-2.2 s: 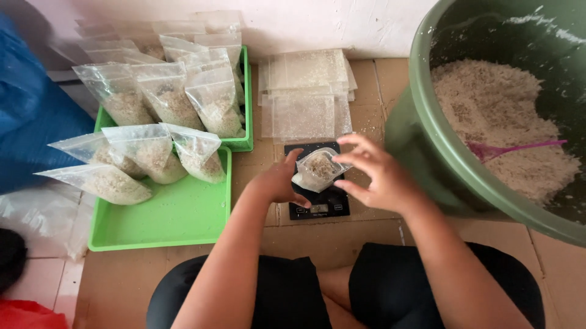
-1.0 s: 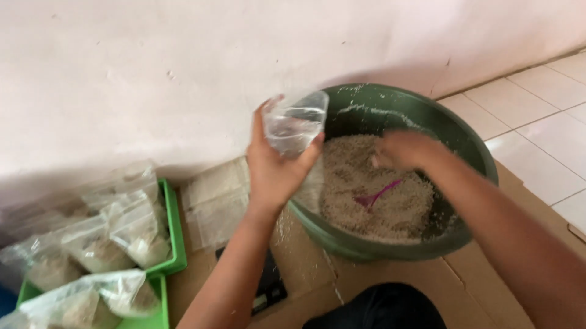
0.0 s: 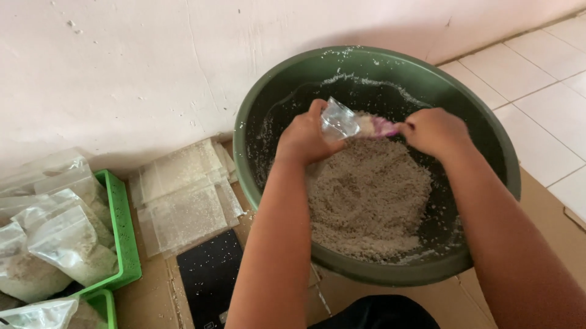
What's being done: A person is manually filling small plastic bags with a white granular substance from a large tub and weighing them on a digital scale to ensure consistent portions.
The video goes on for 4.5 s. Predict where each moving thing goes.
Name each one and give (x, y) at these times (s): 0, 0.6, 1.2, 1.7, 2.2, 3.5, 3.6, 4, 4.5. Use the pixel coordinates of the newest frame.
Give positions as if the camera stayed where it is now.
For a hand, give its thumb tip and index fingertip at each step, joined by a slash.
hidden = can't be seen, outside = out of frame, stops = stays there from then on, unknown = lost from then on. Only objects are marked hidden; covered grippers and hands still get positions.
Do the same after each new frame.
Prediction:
clear zip bag of white grains: (333, 133) (334, 137) (334, 140) (334, 139) (333, 140) (330, 125) (330, 124) stops
pink plastic spoon: (386, 128) (379, 111) (373, 114) (371, 115) (369, 116) (396, 119) (392, 135) (348, 157) (341, 186)
left hand: (348, 143)/(325, 111) (338, 151)/(323, 120) (335, 148)/(321, 121) (338, 150)/(320, 120) (338, 151)/(319, 122) (335, 136)/(313, 100) (337, 135)/(314, 99) (335, 124)/(309, 96) (337, 123)/(309, 95)
right hand: (404, 126)/(419, 142) (400, 106)/(412, 117) (393, 110)/(406, 122) (391, 112)/(401, 120) (388, 111)/(399, 123) (414, 121)/(423, 131) (407, 133)/(415, 146) (366, 153)/(369, 150) (356, 182)/(356, 185)

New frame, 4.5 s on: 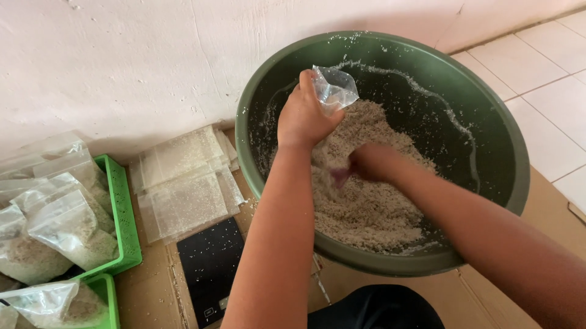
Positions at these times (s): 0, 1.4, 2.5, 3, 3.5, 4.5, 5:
clear zip bag of white grains: (331, 106) (349, 118) (178, 321) (176, 285) (179, 269) (183, 277) (186, 274)
pink plastic spoon: (342, 175) (359, 173) stops
left hand: (340, 108)/(311, 79) (309, 160)/(318, 122) outside/(130, 289) (152, 295)/(152, 289) (169, 292)/(164, 267) (167, 297)/(165, 270) (171, 301)/(165, 262)
right hand: (358, 171)/(358, 174) (378, 102)/(379, 102) (215, 261)/(203, 284) (204, 260)/(197, 266) (198, 271)/(184, 250) (198, 265)/(194, 247) (209, 271)/(196, 255)

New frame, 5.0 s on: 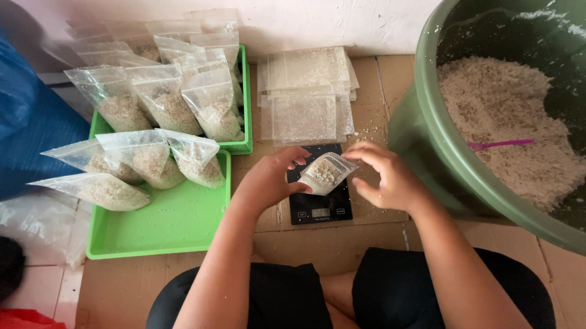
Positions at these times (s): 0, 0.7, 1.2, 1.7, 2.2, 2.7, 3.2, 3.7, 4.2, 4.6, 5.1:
clear zip bag of white grains: (324, 174) (322, 178) (322, 179) (324, 185) (327, 187) (326, 184) (288, 172) (160, 160) (151, 193) stops
left hand: (305, 191)/(308, 157) (304, 176)/(300, 172) (305, 175)/(300, 172) (316, 176)/(311, 177) (323, 179)/(318, 176) (336, 188)/(316, 150) (320, 188)/(253, 160) (186, 177)/(99, 159) (167, 198)/(116, 197) (164, 203)/(105, 211) (180, 165)/(161, 146)
right hand: (352, 177)/(344, 159) (354, 169)/(354, 167) (354, 170)/(355, 168) (340, 175)/(345, 175) (337, 177)/(340, 174) (343, 174)/(343, 177) (299, 167)/(305, 170) (182, 211)/(186, 171) (328, 240)/(336, 243) (334, 235)/(331, 234) (334, 229)/(336, 224)

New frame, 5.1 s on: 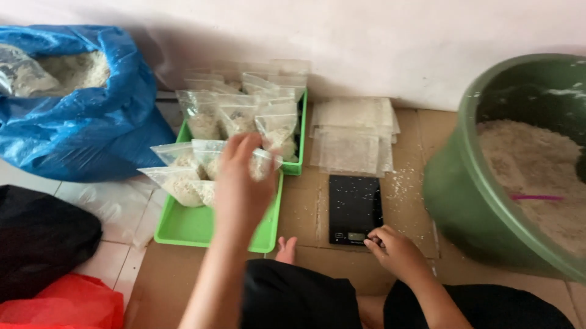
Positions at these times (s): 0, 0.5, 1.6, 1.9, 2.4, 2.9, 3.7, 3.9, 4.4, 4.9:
clear plastic zip bag: (349, 152) (349, 152) (352, 151) (362, 148) (399, 185) (424, 253) (408, 238) (415, 246) (441, 250) (431, 215)
left hand: (274, 161)/(266, 145) (329, 174)/(313, 170) (322, 170)/(314, 166) (334, 158)/(332, 159) (389, 194)/(384, 194) (412, 290)/(394, 216) (402, 272)/(396, 201) (403, 277)/(412, 209) (436, 284)/(418, 206) (404, 247)/(382, 188)
right hand: (369, 245)/(372, 241) (366, 243)/(368, 242) (352, 249)/(356, 246) (360, 244)/(362, 244) (392, 246)/(435, 191) (380, 280)/(424, 201) (388, 293)/(424, 204) (433, 241)/(433, 216) (492, 223)/(493, 222) (547, 185)/(576, 180)

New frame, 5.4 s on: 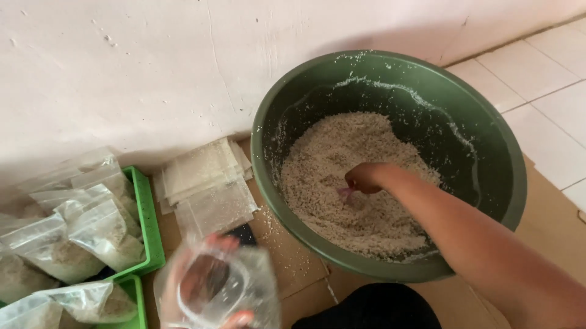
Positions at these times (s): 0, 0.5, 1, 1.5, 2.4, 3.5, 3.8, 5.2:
pink plastic spoon: (348, 192) (370, 166) (398, 107) (373, 121) (387, 128) (368, 148) (390, 116) (390, 137)
clear plastic zip bag: (223, 289) (340, 124) (343, 141) (343, 143) (340, 143) (336, 140) (338, 142) (336, 135)
left hand: (247, 320)/(208, 234) (367, 133)/(330, 95) (355, 159)/(334, 113) (354, 164)/(324, 122) (351, 157)/(332, 124) (348, 154)/(327, 120) (344, 160)/(328, 125) (344, 150)/(326, 117)
right hand: (365, 189)/(356, 189) (376, 163)/(382, 164) (416, 106)/(424, 114) (386, 115)/(398, 122) (411, 129)/(408, 129) (378, 141)/(381, 145) (411, 111)/(416, 119) (418, 137)/(416, 137)

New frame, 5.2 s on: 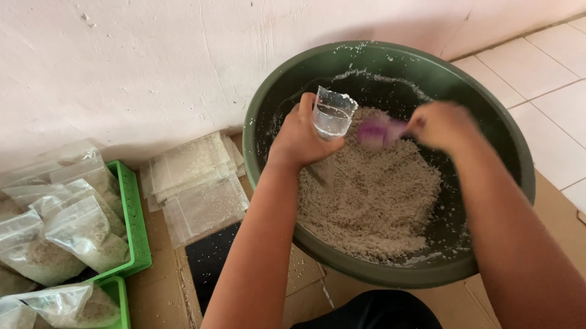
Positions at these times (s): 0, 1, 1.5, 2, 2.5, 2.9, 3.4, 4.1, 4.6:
pink plastic spoon: (387, 131) (362, 164) (398, 95) (373, 104) (394, 115) (373, 105) (390, 108) (372, 140) (342, 189)
left hand: (338, 142)/(319, 105) (342, 128)/(312, 93) (343, 151)/(324, 113) (344, 150)/(320, 113) (341, 152)/(323, 107) (341, 149)/(318, 112) (339, 145)/(313, 109) (340, 136)/(313, 104) (337, 132)/(308, 101)
right hand: (417, 132)/(415, 132) (376, 154)/(379, 159) (429, 93)/(428, 102) (401, 94)/(406, 103) (419, 116)/(417, 118) (406, 110)/(400, 103) (416, 105)/(418, 101) (398, 138)/(400, 137) (354, 179)/(355, 182)

